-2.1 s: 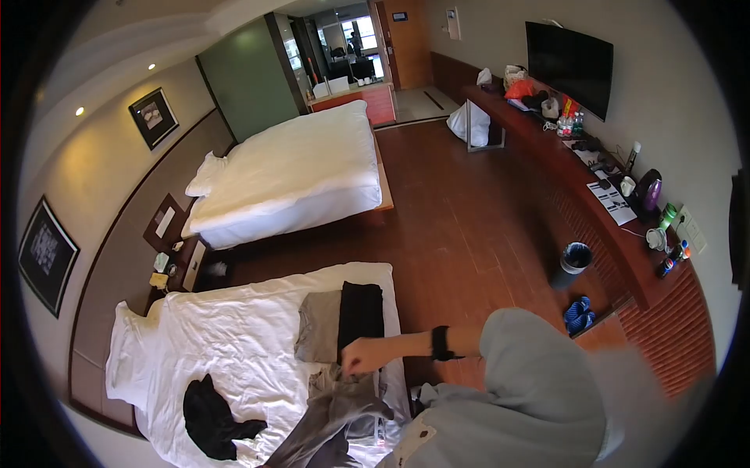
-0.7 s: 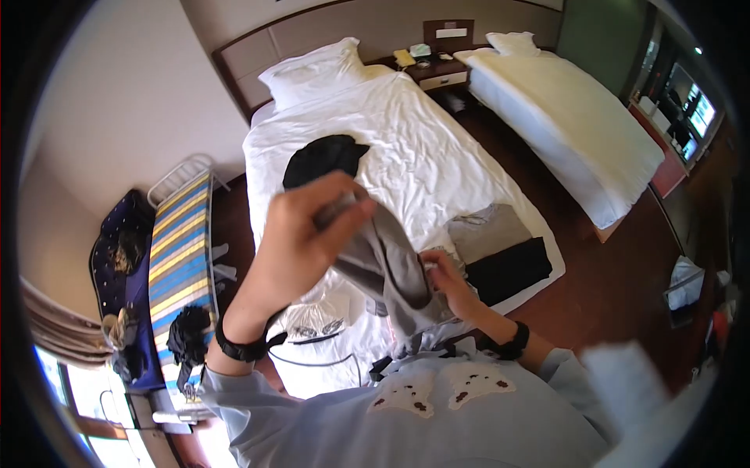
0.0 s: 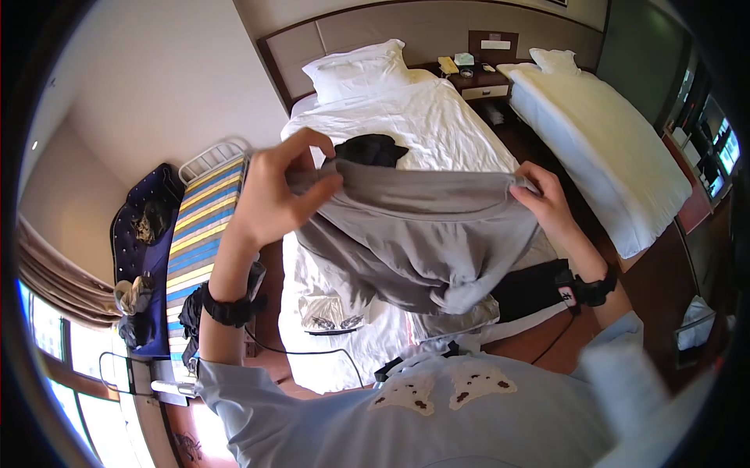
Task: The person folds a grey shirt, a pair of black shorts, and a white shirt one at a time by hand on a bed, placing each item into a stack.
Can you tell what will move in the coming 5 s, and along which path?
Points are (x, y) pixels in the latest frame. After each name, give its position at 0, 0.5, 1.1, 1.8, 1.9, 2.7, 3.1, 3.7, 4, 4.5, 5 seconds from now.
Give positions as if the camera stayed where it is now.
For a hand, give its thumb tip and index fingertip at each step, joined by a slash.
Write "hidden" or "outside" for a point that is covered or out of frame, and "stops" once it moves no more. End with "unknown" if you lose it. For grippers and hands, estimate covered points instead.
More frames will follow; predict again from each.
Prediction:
grey T-shirt: (410, 240) (488, 269) (387, 144) (372, 184) (365, 187) (358, 173) (381, 222) (362, 230) (371, 252) (381, 240) (391, 218)
left hand: (332, 181)/(323, 157) (390, 280)/(398, 255) (242, 111)/(248, 91) (220, 148)/(224, 137) (203, 143)/(211, 133) (146, 137)/(150, 134) (219, 190)/(216, 190) (187, 203)/(195, 193) (237, 234)/(232, 221) (244, 247)/(255, 235) (288, 272)/(301, 262)
right hand: (510, 193)/(516, 187) (580, 232)/(569, 224) (533, 62)/(528, 49) (530, 51)/(526, 65) (533, 53)/(537, 70) (566, 76)/(566, 55) (549, 112)/(550, 113) (548, 110)/(544, 96) (546, 167)/(539, 157) (531, 150)/(526, 137) (541, 197)/(528, 191)

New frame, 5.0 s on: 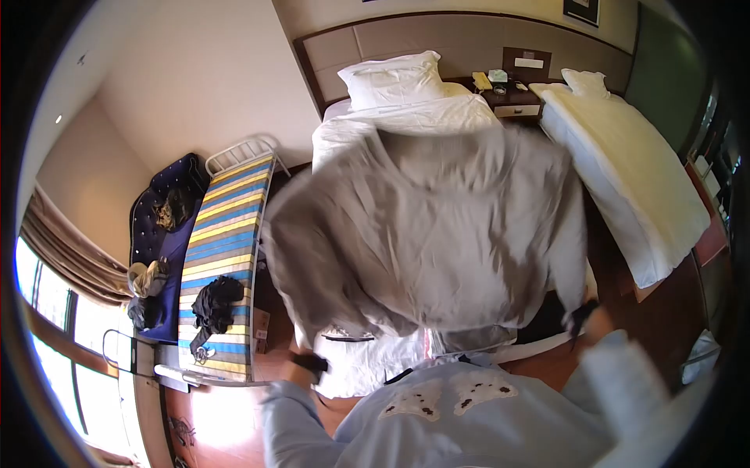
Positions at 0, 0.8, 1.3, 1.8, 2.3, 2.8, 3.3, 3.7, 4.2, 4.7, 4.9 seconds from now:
grey T-shirt: (428, 234) (449, 305) (437, 279) (440, 252) (427, 260) (424, 244) (421, 240) (428, 243) (444, 288) (451, 315) (451, 317)
left hand: (319, 278)/(332, 269) (332, 288)/(350, 285) (286, 262)/(302, 260) (263, 242)/(269, 239) (251, 238)/(249, 232) (244, 239)/(242, 229) (232, 237)/(228, 232) (212, 244)/(211, 240) (317, 258)/(317, 258) (348, 340)/(349, 336) (356, 347)/(357, 346)
right hand: (572, 224)/(559, 218) (557, 261)/(535, 257) (579, 216)/(575, 221) (600, 186)/(594, 196) (607, 173)/(604, 164) (601, 169)/(599, 159) (611, 165)/(610, 162) (635, 176)/(635, 171) (576, 226)/(576, 224) (558, 321)/(557, 319) (538, 344)/(534, 346)

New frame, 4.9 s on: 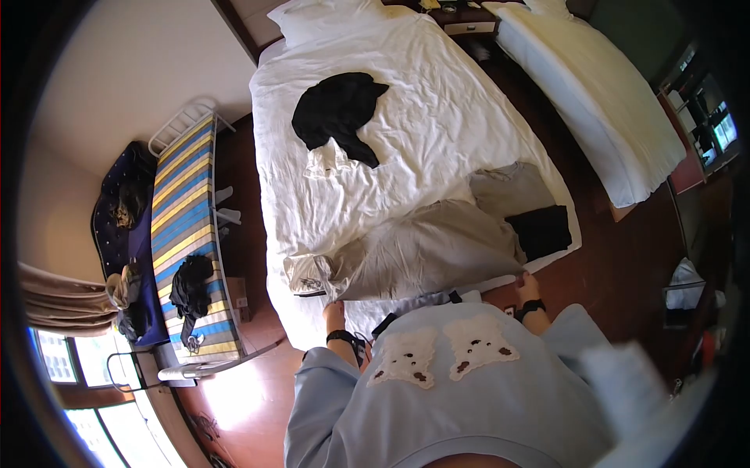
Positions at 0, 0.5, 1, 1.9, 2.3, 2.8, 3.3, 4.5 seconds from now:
grey T-shirt: (424, 252) (426, 251) (429, 233) (433, 236) (432, 235) (427, 239) (421, 244) (433, 245)
left hand: (331, 300)/(333, 297) (333, 291)/(330, 291) (336, 295)/(332, 288) (325, 295)/(325, 295) (332, 302)/(331, 301) (332, 300)/(332, 298) (340, 304)/(341, 298) (360, 277)/(365, 275)
right hand: (521, 272)/(518, 274) (520, 255)/(521, 254) (518, 247)/(520, 244) (507, 253)/(503, 253) (514, 230)/(509, 228) (510, 230)/(508, 228) (512, 208)/(513, 209) (532, 221)/(534, 223)

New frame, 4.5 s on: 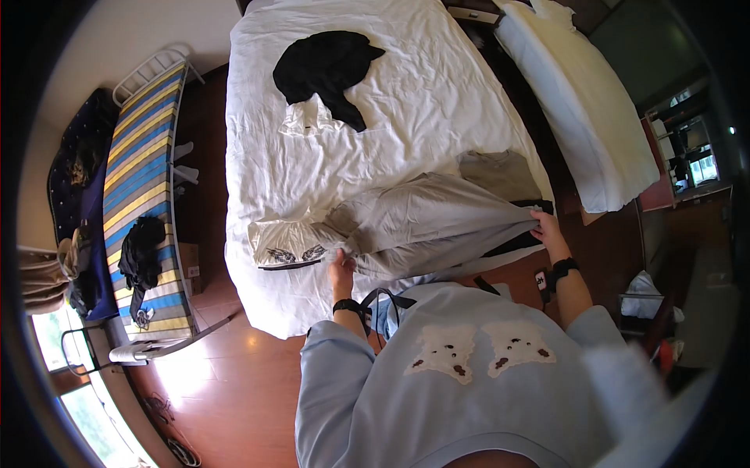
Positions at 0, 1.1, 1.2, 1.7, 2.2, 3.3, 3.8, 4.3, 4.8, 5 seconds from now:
grey T-shirt: (428, 222) (433, 223) (435, 224) (431, 195) (460, 181) (425, 229) (431, 222) (426, 232) stops
left hand: (338, 251)/(344, 249) (340, 256)/(343, 254) (341, 256)/(343, 256) (270, 210)/(274, 209) (228, 192)/(236, 195) (301, 285)/(304, 286) (295, 269)/(297, 270) (322, 294)/(324, 298) (354, 280)/(362, 285) (357, 269)/(366, 271)
right hand: (533, 211)/(533, 213) (531, 220)/(531, 222) (532, 219)/(532, 221) (550, 176)/(548, 175) (594, 167)/(592, 166) (521, 250)/(518, 249) (526, 235)/(524, 237) (512, 265)/(508, 266) (490, 252)/(475, 255) (493, 248)/(477, 247)

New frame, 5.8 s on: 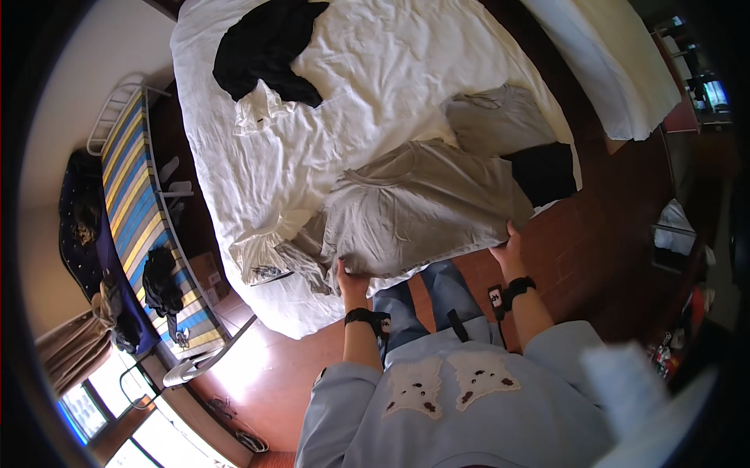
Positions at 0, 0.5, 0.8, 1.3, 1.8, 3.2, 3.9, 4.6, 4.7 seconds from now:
grey T-shirt: (420, 208) (414, 207) (402, 194) (388, 199) (386, 148) (401, 221) (415, 202) stops
left hand: (337, 258)/(349, 251) (305, 266)/(317, 266) (248, 239)/(260, 251) (179, 252)/(189, 252) (219, 261)/(220, 248) (227, 309)/(215, 304) (278, 267)/(266, 269) (326, 262)/(332, 255) (324, 261)/(331, 256)
right hand: (510, 219)/(500, 212) (530, 199)/(523, 203) (546, 154)/(544, 168) (604, 128)/(604, 142) (586, 123)/(581, 121) (593, 168)/(596, 163) (532, 167)/(537, 158) (520, 193)/(511, 196) (518, 193)/(510, 204)

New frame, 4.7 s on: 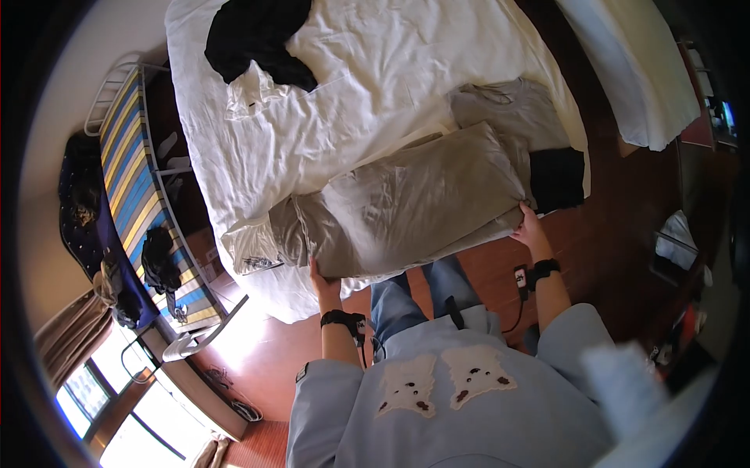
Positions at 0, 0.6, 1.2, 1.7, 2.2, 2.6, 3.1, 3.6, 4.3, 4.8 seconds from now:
grey T-shirt: (412, 201) (418, 197) (423, 193) (425, 193) (433, 193) (424, 190) (402, 195) (378, 212) (400, 212) (406, 206)
left hand: (313, 258)/(321, 251) (306, 254)/(319, 248) (310, 270)/(306, 269) (347, 239)/(343, 248) (341, 233)/(336, 226) (388, 205)/(358, 198) (335, 218)/(332, 218) (285, 257)/(284, 254) (402, 215)/(398, 210) (368, 205)/(360, 185)
right hand: (521, 199)/(511, 208) (518, 186)/(522, 190) (548, 170)/(546, 174) (538, 161)/(538, 162) (532, 151)/(532, 148) (467, 173)/(478, 172) (468, 173)/(472, 177) (346, 236)/(354, 206) (439, 221)/(424, 216) (405, 230)/(411, 216)

